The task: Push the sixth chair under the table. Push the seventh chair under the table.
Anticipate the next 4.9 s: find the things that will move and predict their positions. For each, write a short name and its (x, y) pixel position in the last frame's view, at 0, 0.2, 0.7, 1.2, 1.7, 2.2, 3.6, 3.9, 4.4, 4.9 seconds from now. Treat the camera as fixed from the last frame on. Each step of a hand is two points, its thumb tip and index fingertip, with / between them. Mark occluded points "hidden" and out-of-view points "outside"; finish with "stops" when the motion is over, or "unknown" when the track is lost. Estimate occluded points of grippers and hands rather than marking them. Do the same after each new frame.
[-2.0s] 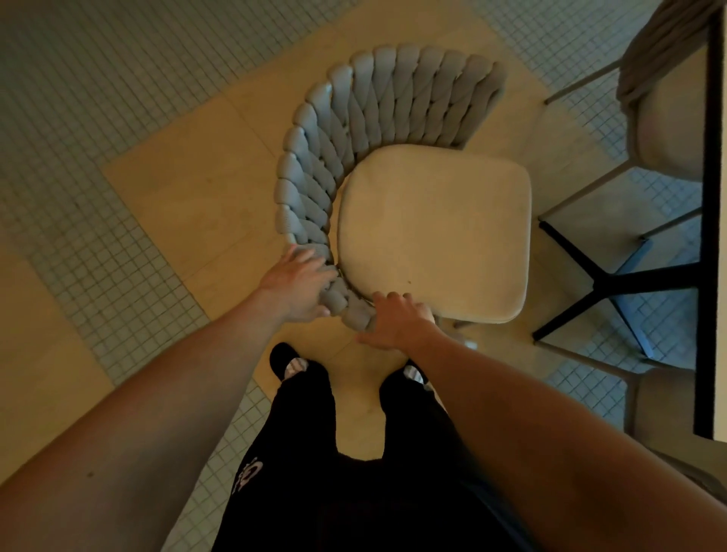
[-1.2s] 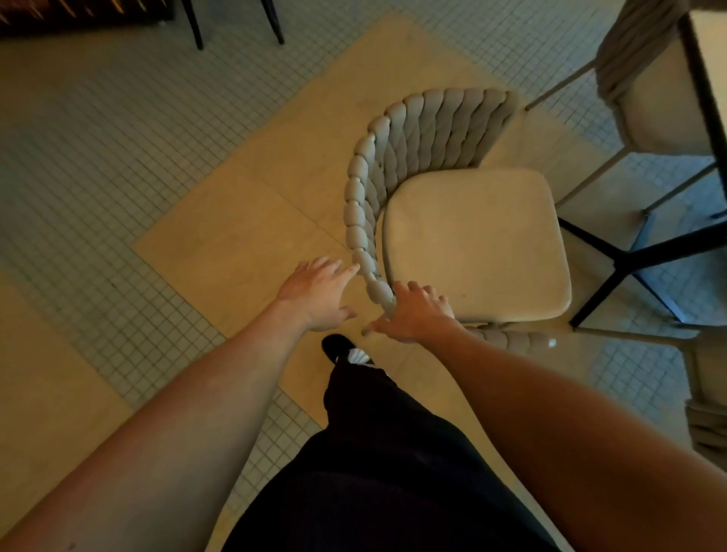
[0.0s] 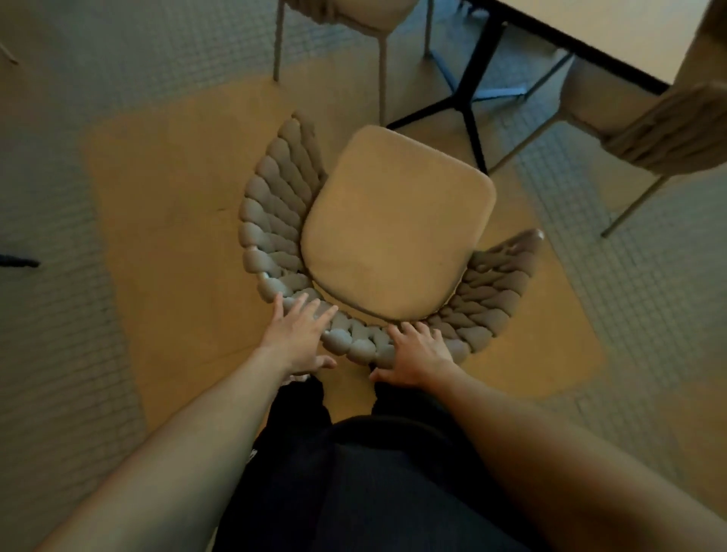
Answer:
gray woven-back chair: (386, 245) (386, 245) (378, 245) (393, 217) (412, 173) (422, 159) (442, 153) stops
left hand: (338, 360)/(334, 300) (316, 359)/(329, 303) (295, 314)/(317, 307) (313, 274)/(333, 271) (342, 213)/(362, 210) (355, 189)/(373, 187) (298, 131)/(284, 112) (233, 91)/(218, 74) (138, 20)/(132, 6) outside
right hand: (370, 374)/(388, 328) (352, 369)/(378, 332) (343, 355)/(369, 336) (362, 313)/(386, 300) (391, 246)/(411, 238) (401, 218)/(420, 216) (327, 149)/(346, 130) (257, 114)/(280, 92) (167, 36)/(201, 21) outside

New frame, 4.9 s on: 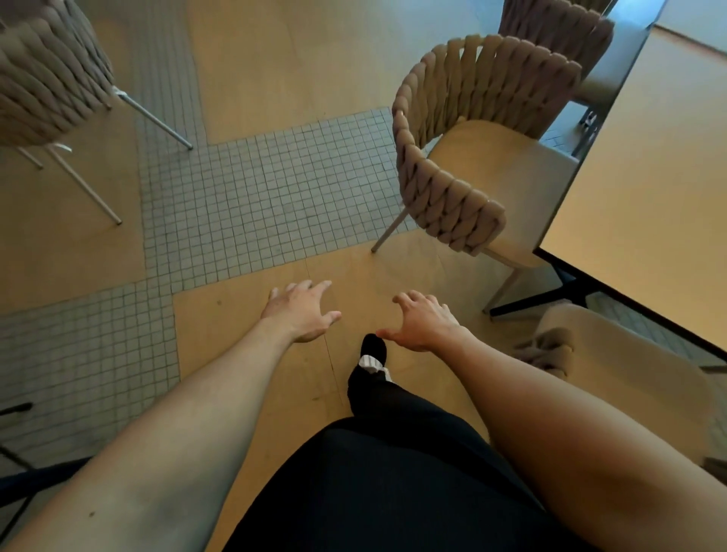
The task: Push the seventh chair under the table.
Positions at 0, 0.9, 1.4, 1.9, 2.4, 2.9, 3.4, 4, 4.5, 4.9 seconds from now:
gray woven-back chair: (483, 159) (483, 159) (483, 159) (483, 159) (483, 159) (481, 171) (473, 174) (487, 187) (488, 199) (489, 203)
left hand: (340, 310)/(327, 277) (332, 115)/(333, 99) (356, 66)/(371, 53) (406, 51)/(428, 43) (427, 50)/(456, 59) (413, 63)/(437, 82) (429, 62)/(427, 78) (446, 70)/(443, 88) (446, 80)/(444, 96) (443, 83)/(443, 99)
right hand: (376, 330)/(396, 297) (355, 144)/(379, 141) (370, 89)/(398, 101) (406, 76)/(428, 97) (419, 69)/(435, 101) (405, 77)/(411, 103) (399, 75)/(402, 100) (414, 86)/(416, 108) (414, 96)/(418, 119) (414, 98)/(418, 122)

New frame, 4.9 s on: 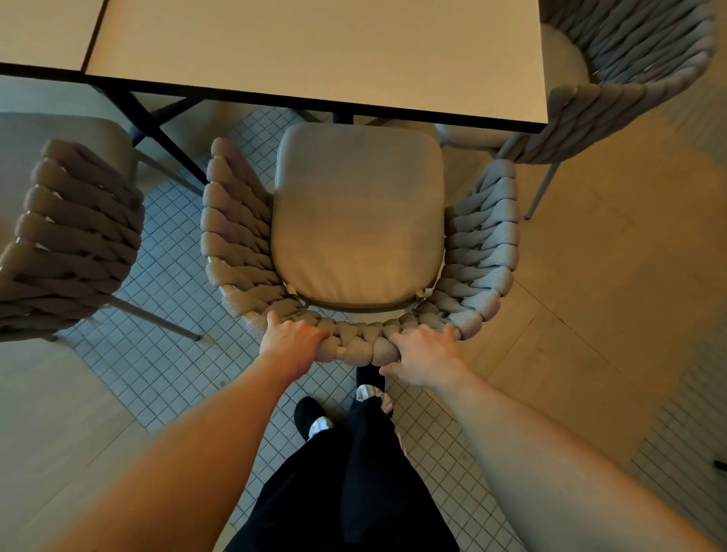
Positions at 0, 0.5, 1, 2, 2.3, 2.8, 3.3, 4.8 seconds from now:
gray woven-back chair: (358, 236) (355, 236) (354, 234) (352, 212) stops
gray woven-back chair: (51, 225) (51, 225) (51, 225) (51, 225) (51, 225) (51, 225) (51, 225) outside
left hand: (304, 347)/(323, 335) (291, 347)/(309, 334) (335, 335)/(320, 308) (257, 349)/(228, 326) (174, 380)/(142, 359) outside outside outside
right hand: (379, 367)/(395, 345) (362, 368)/(381, 348) (359, 357)/(377, 322) (294, 363)/(298, 310) (214, 389)/(221, 332) (8, 446)/(28, 375) outside outside

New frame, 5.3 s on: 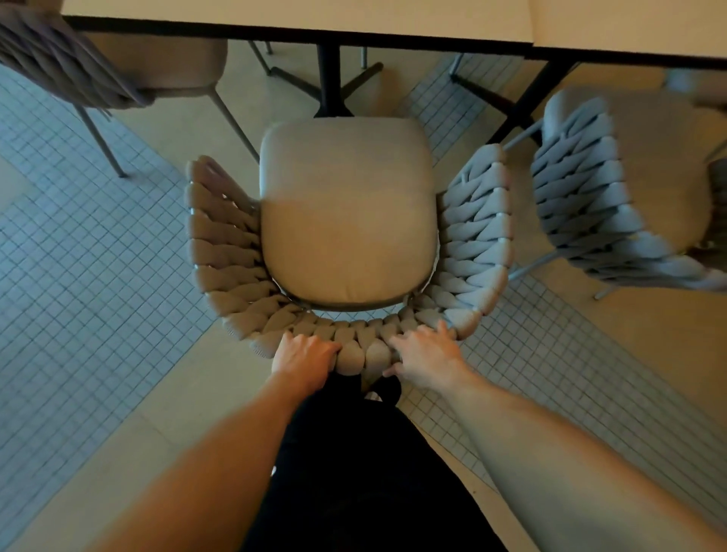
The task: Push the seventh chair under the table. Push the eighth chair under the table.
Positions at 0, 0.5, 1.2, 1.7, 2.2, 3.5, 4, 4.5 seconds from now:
gray woven-back chair: (349, 233) (361, 199) (367, 178) (367, 179) (375, 154) stops
left hand: (323, 355)/(334, 347) (335, 298)/(345, 292) (345, 262)/(354, 254) (342, 272)/(353, 258) (368, 279)/(348, 242) (97, 297)/(71, 268) outside outside
right hand: (384, 369)/(394, 347) (391, 313)/(404, 297) (401, 277)/(412, 260) (397, 281)/(408, 263) (392, 288)/(405, 254) (136, 321)/(158, 260) outside/(2, 217) outside

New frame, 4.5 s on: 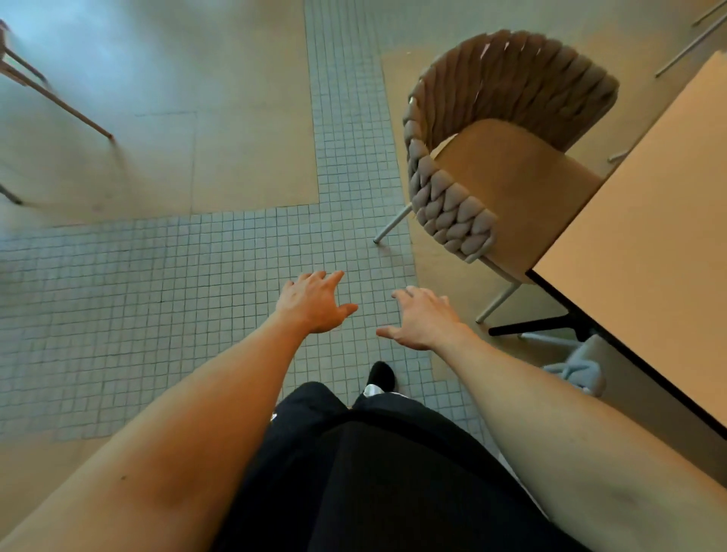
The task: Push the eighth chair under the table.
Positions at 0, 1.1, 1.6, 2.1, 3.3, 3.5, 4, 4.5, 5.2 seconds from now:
gray woven-back chair: (505, 165) (505, 165) (505, 165) (505, 165) (493, 154) (488, 148) (499, 158) (501, 165) (502, 158)
left hand: (356, 302)/(339, 265) (329, 100)/(334, 80) (392, 46)/(404, 32) (439, 37)/(459, 36) (439, 63)/(455, 82) (435, 57)/(448, 73) (446, 71)/(455, 81) (450, 80)/(460, 98) (447, 85)/(464, 101)
right hand: (375, 327)/(395, 287) (339, 123)/(369, 121) (393, 68)/(422, 75) (432, 54)/(458, 80) (427, 70)/(431, 102) (421, 66)/(423, 97) (428, 84)/(431, 114) (430, 97)/(434, 127) (431, 96)/(437, 126)

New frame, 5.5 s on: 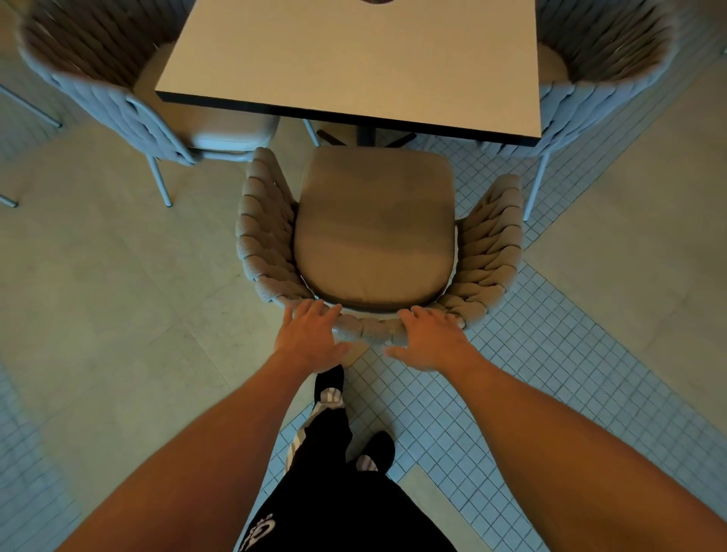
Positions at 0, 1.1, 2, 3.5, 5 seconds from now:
left hand: (352, 339)/(340, 302) (122, 299)/(102, 270) (1, 195)/outside outside outside/(74, 5)
right hand: (383, 348)/(400, 316) (136, 307)/(166, 263) (44, 194)/(77, 167) outside/(39, 35) outside/(51, 26)

